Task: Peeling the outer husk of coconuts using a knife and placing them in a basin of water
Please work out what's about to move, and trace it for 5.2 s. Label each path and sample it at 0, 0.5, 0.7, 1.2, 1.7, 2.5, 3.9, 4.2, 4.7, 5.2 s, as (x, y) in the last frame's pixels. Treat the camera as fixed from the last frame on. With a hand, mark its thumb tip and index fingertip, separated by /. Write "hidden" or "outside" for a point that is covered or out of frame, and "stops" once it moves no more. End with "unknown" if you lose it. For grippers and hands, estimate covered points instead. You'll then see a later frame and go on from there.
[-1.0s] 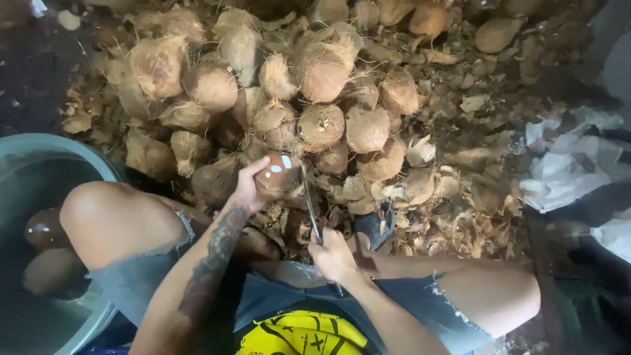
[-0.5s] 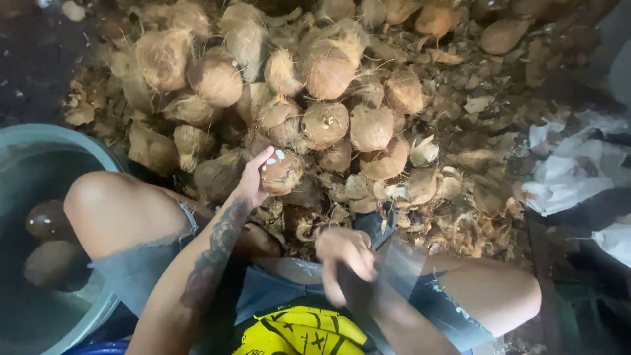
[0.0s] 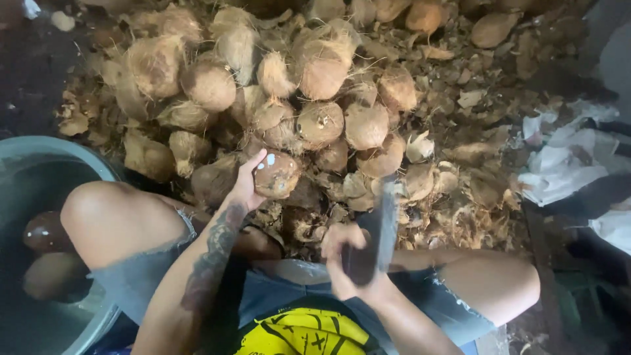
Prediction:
large knife with red handle: (378, 240) (353, 200) (354, 236) (389, 239) (352, 206) (316, 222) (371, 213) (332, 225) (317, 226) (313, 202)
left hand: (265, 150)/(285, 160) (261, 151)/(272, 156) (269, 152)/(274, 156) (268, 159)/(270, 161) (263, 156)/(268, 154) (261, 149)/(279, 155) (280, 163)/(288, 169) (270, 155)/(281, 156) (272, 158)/(276, 156) (273, 158)/(277, 160)
right hand: (329, 242)/(332, 252) (331, 232)/(329, 242) (312, 236)/(313, 243) (325, 240)/(326, 253) (315, 229)/(315, 235) (307, 238)/(309, 235) (327, 234)/(324, 234) (322, 234)/(324, 249) (310, 239)/(314, 249) (325, 242)/(327, 252)

